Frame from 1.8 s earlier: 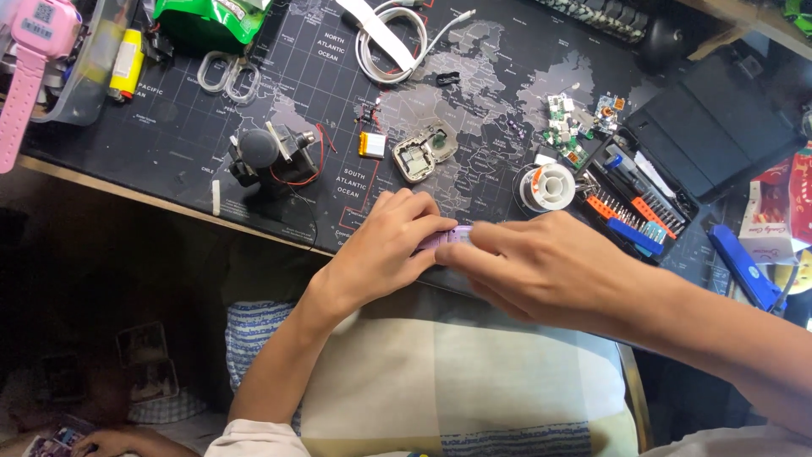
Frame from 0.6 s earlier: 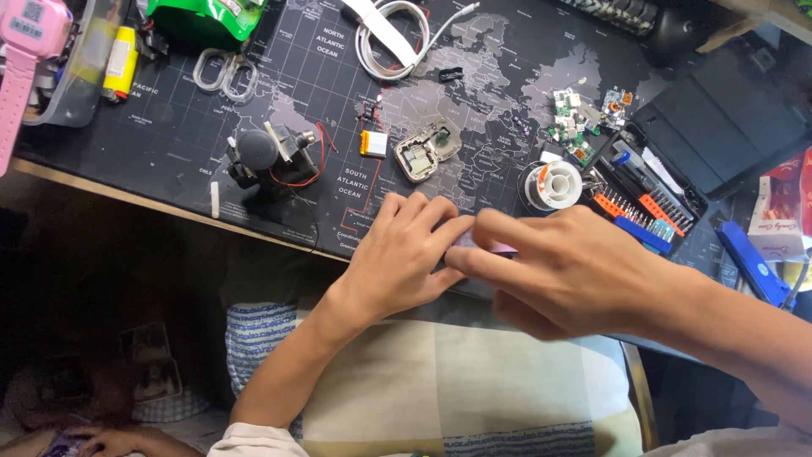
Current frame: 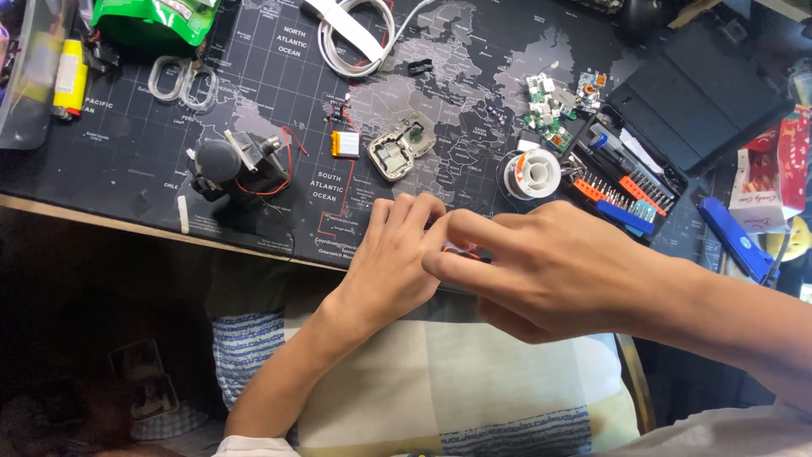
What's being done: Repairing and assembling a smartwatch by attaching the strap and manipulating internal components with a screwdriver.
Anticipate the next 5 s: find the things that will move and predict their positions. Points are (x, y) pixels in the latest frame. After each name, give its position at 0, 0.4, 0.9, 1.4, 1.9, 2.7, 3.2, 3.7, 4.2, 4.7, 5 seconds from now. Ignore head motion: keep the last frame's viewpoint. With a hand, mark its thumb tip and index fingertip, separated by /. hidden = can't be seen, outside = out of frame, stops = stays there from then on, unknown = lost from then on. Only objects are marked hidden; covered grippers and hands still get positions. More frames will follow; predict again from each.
purple smartwatch: (454, 250) (458, 246) (462, 240) (453, 235) (457, 236) (456, 240) (441, 240) (444, 239) (448, 240) (447, 241) (456, 235)
orange and black screwdriver: hidden (461, 256) (461, 247) (461, 237) (503, 231) (489, 223) (479, 223) (468, 223) (458, 223) (501, 216) (531, 211)
left hand: (441, 236)/(459, 238) (430, 240)/(441, 244) (444, 238)/(450, 227) (460, 260)/(456, 217) (467, 263)/(453, 209) (466, 265)/(442, 222) (456, 256)/(442, 222) (463, 259)/(440, 226) (462, 255)/(448, 216) (460, 249)/(435, 227) (464, 252)/(453, 214)
right hand: (484, 282)/(448, 261) (459, 274)/(448, 258) (489, 287)/(450, 254) (476, 260)/(464, 252) (508, 235)/(502, 227) (482, 221)/(499, 218) (451, 253)/(474, 240) (464, 242)/(488, 240) (479, 247)/(486, 235) (464, 242)/(481, 226) (530, 225)/(532, 210)

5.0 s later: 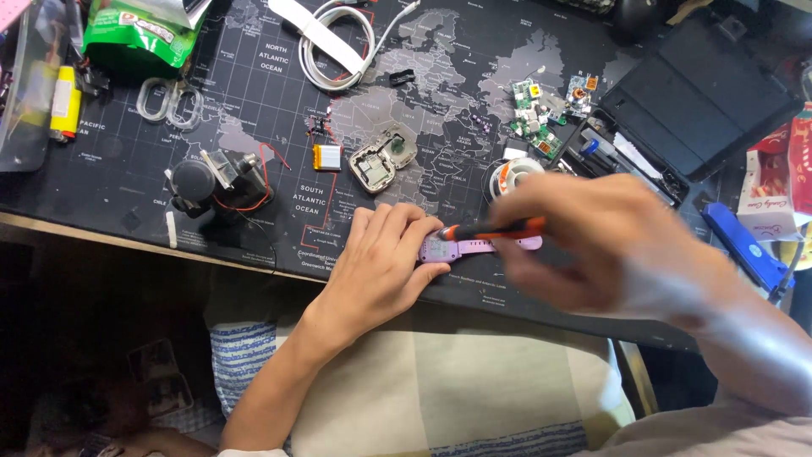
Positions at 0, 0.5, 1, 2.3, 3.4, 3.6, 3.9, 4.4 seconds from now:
purple smartwatch: (439, 248) (443, 241) (438, 231) (415, 216) (395, 216) (369, 197) (297, 216) (303, 232)
orange and black screwdriver: (497, 230) (521, 241) (537, 248) (538, 251) (534, 245) (531, 247) (502, 273) (435, 222)
left hand: (448, 265)/(435, 227) (450, 253)/(431, 235) (444, 246)/(426, 221) (415, 206)/(402, 206) (409, 242)/(394, 193) (371, 221)/(359, 172) (251, 211)/(312, 179) (271, 214)/(312, 200)
right hand: (497, 244)/(497, 229) (498, 265)/(514, 229) (531, 235)/(525, 235) (528, 235)/(514, 221) (549, 241)/(525, 230) (552, 245)/(522, 229) (489, 244)/(466, 246) (443, 213)/(402, 205)

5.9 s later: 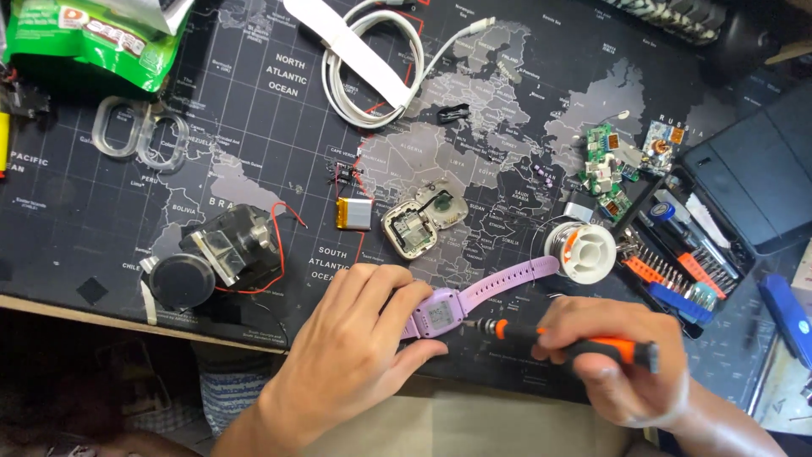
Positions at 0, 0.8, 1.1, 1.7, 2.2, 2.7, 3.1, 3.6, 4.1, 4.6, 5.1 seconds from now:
purple smartwatch: (439, 312) (438, 313) (437, 314) (439, 315) (442, 313) (436, 313) (435, 312) (411, 315) (418, 320) (436, 311) (449, 328)
orange and black screwdriver: (565, 341) (551, 351) (546, 356) (519, 341) (491, 325) (455, 310) (442, 322) (465, 335) (491, 350) (522, 369) (582, 323)
left hand: (444, 349)/(424, 294) (445, 341)/(424, 296) (445, 340)/(423, 298) (450, 339)/(420, 298) (451, 336)/(422, 297) (449, 337)/(419, 297) (447, 338)/(416, 297) (433, 328)/(412, 306) (439, 338)/(409, 306) (439, 339)/(416, 303) (476, 338)/(463, 324)
right hand: (590, 364)/(547, 342) (557, 377)/(529, 351) (548, 377)/(553, 333) (531, 400)/(471, 344) (537, 392)/(484, 343) (503, 335)/(469, 314) (493, 347)/(459, 323) (435, 367)/(396, 346) (430, 370)/(420, 356) (523, 362)/(509, 362) (610, 323)/(609, 311)

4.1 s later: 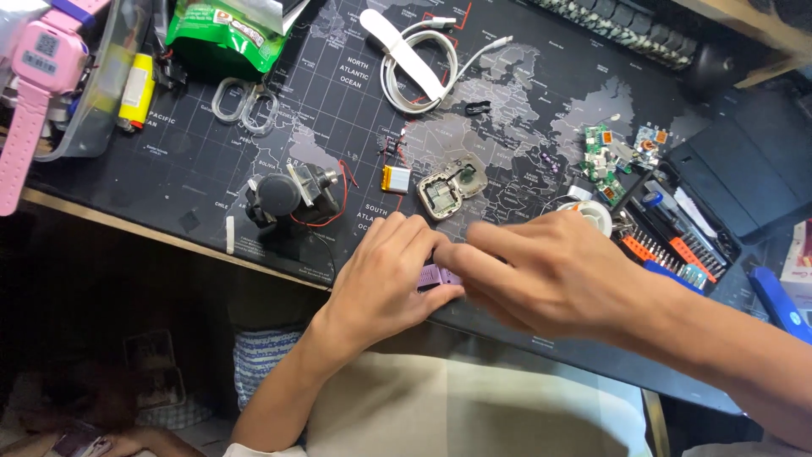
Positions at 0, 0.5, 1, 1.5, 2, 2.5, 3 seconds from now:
purple smartwatch: (444, 273) (460, 266) (472, 268) (479, 265) (479, 265) (469, 265) (470, 263)
orange and black screwdriver: (509, 254) (533, 259) (582, 252) (654, 194) (673, 204) (570, 273) (561, 286)
left hand: (461, 290)/(438, 256) (462, 291)/(444, 254) (495, 276)/(485, 260) (510, 191)/(500, 199) (492, 174)/(497, 178) (483, 286)/(472, 242) (486, 283)/(470, 242)
right hand: (462, 267)/(454, 260) (534, 258)/(524, 250) (604, 249)/(604, 243) (685, 187)/(676, 181) (706, 191)/(686, 188) (589, 275)/(588, 271) (578, 288)/(578, 295)

